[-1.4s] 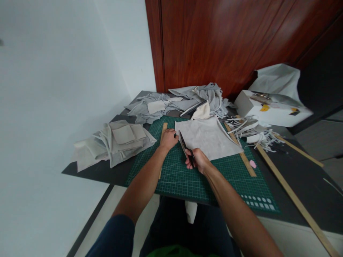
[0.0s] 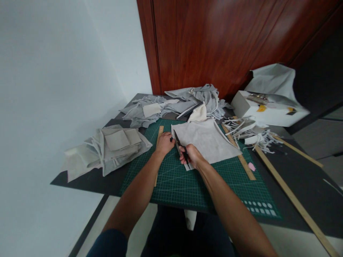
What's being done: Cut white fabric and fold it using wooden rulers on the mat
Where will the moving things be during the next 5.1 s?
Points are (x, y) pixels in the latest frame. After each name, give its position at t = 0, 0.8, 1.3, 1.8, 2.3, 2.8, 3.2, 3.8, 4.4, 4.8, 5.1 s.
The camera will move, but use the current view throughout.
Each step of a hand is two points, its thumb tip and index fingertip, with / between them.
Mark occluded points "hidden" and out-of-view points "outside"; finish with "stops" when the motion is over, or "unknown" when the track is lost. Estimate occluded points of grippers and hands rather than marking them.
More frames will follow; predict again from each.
black scissors: (181, 147) (180, 142) (179, 140) (177, 141) (172, 141) (171, 142) (179, 155) (179, 155) (177, 154) (178, 150) (188, 156)
thin white fabric strip: hidden hidden (184, 163) (182, 160) (183, 161) (184, 160) (169, 147) (165, 155) (165, 155) (168, 148) (169, 147)
left hand: (173, 139)/(175, 139) (173, 139)/(175, 139) (172, 139)/(175, 139) (171, 138)/(175, 141) (172, 137)/(174, 141) (172, 140)/(173, 142) (162, 132)/(163, 135) (161, 136)/(160, 136) (161, 135)/(160, 135) (165, 131)/(165, 129) (170, 130)/(172, 128)
right hand: (180, 148)/(180, 153) (177, 145)/(178, 149) (177, 141)/(178, 146) (178, 144)/(179, 146) (177, 142)/(177, 145) (176, 143)/(176, 147) (180, 156)/(180, 160) (179, 153)/(181, 159) (178, 156)/(180, 159) (181, 161)/(181, 154) unknown

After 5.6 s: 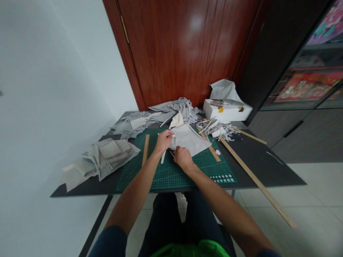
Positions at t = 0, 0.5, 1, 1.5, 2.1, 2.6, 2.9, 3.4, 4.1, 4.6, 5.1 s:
black scissors: (171, 151) (154, 140) stops
large off-white fabric sheet: (189, 140) (189, 140) (189, 140) (184, 140) (178, 146) (178, 147) (177, 147) (180, 144) (178, 144) (177, 139) (180, 145)
thin white fabric strip: (164, 153) (192, 145) (212, 145) (216, 129) hidden hidden hidden hidden hidden hidden hidden
left hand: (170, 137)/(174, 135) (193, 137)/(195, 135) (192, 139)/(194, 137) (186, 145)/(185, 144) (177, 153)/(179, 148) (166, 144)/(167, 144) (158, 143)/(158, 142) (157, 138)/(159, 135) (157, 144)/(160, 137) (154, 137)/(156, 136) (161, 138)/(159, 136)
right hand: (176, 152)/(176, 152) (189, 146)/(190, 143) (208, 136)/(209, 137) (211, 133)/(210, 128) (187, 144)/(186, 145) (193, 140)/(193, 139) (195, 142)/(196, 143) (203, 135)/(201, 136) (198, 141)/(196, 136) (199, 133)/(200, 135) unknown

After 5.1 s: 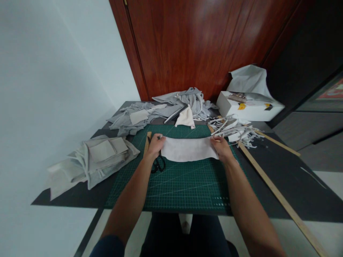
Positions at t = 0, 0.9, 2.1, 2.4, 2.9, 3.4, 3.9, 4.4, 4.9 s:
large off-white fabric sheet: (189, 149) (187, 146) (185, 148) (184, 147) (181, 151) (176, 152) (181, 155) (185, 151) (187, 152)
left hand: (165, 138)/(163, 135) (162, 140)/(164, 136) (184, 145)/(180, 129) (186, 147)/(179, 128) (178, 146)/(179, 129) (172, 144)/(174, 127) (169, 150)/(178, 145) (174, 147)/(178, 142) (175, 154)/(180, 144)

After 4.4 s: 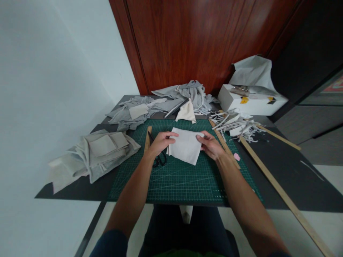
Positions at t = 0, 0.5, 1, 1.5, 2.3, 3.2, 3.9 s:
large off-white fabric sheet: (185, 146) (188, 147) (188, 144) (187, 145) (191, 157) (128, 143) (108, 149)
left hand: (175, 142)/(179, 136) (176, 149)/(180, 138) (188, 144)/(189, 135) (187, 143)/(187, 137) (183, 154)/(184, 151) unknown
right hand: (197, 136)/(198, 138) (199, 139)/(198, 131) (188, 147)/(188, 136) (188, 145)/(190, 137) unknown

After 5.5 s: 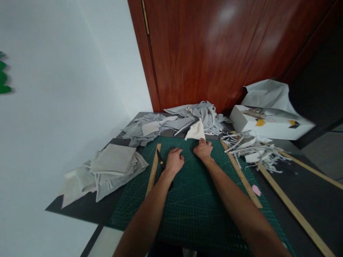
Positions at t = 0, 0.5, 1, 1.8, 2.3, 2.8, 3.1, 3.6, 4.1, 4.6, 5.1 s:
small cream curled fabric piece: (196, 131) (197, 150) (197, 156) (188, 159) (188, 159) (194, 165) (195, 166) (198, 166) stops
left hand: (180, 156)/(184, 150) (191, 159)/(187, 147) (191, 152)/(192, 151) (182, 161)/(181, 159) (185, 163)/(191, 161) (184, 165)/(185, 161) (181, 166)/(189, 166) (180, 172)/(181, 158) (175, 168)/(177, 159) (174, 168)/(177, 160) (180, 165)/(180, 161)
right hand: (197, 148)/(195, 142) (204, 153)/(206, 146) (216, 149)/(212, 153) (194, 164)/(188, 158) (187, 171)/(185, 162) (203, 171)/(198, 157) (206, 170)/(201, 169) (215, 170)/(211, 160) (213, 165)/(213, 156) (221, 167)/(220, 155) (214, 164)/(212, 156)

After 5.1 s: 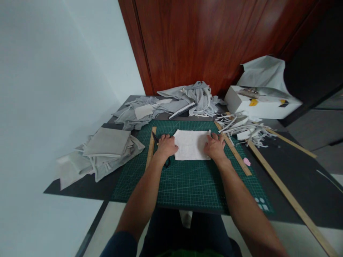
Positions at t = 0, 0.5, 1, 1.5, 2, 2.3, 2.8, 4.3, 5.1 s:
small cream curled fabric piece: (192, 145) (186, 142) (188, 142) (188, 142) (187, 142) (190, 141) (190, 143) (191, 145) (183, 141)
short wooden ruler: (150, 152) (150, 152) (149, 155) (157, 151) (165, 147) (189, 148) (188, 152) (174, 152) (175, 152)
left hand: (174, 146)/(174, 143) (176, 140)/(178, 138) (157, 144)/(152, 141) unknown
right hand: (206, 143)/(205, 137) (186, 152)/(181, 144) (188, 151)/(182, 146) (188, 151)/(182, 146) (187, 152)/(180, 143) (186, 155)/(181, 149) (195, 149)/(189, 148) (207, 149)/(201, 141) (219, 145)/(222, 140)

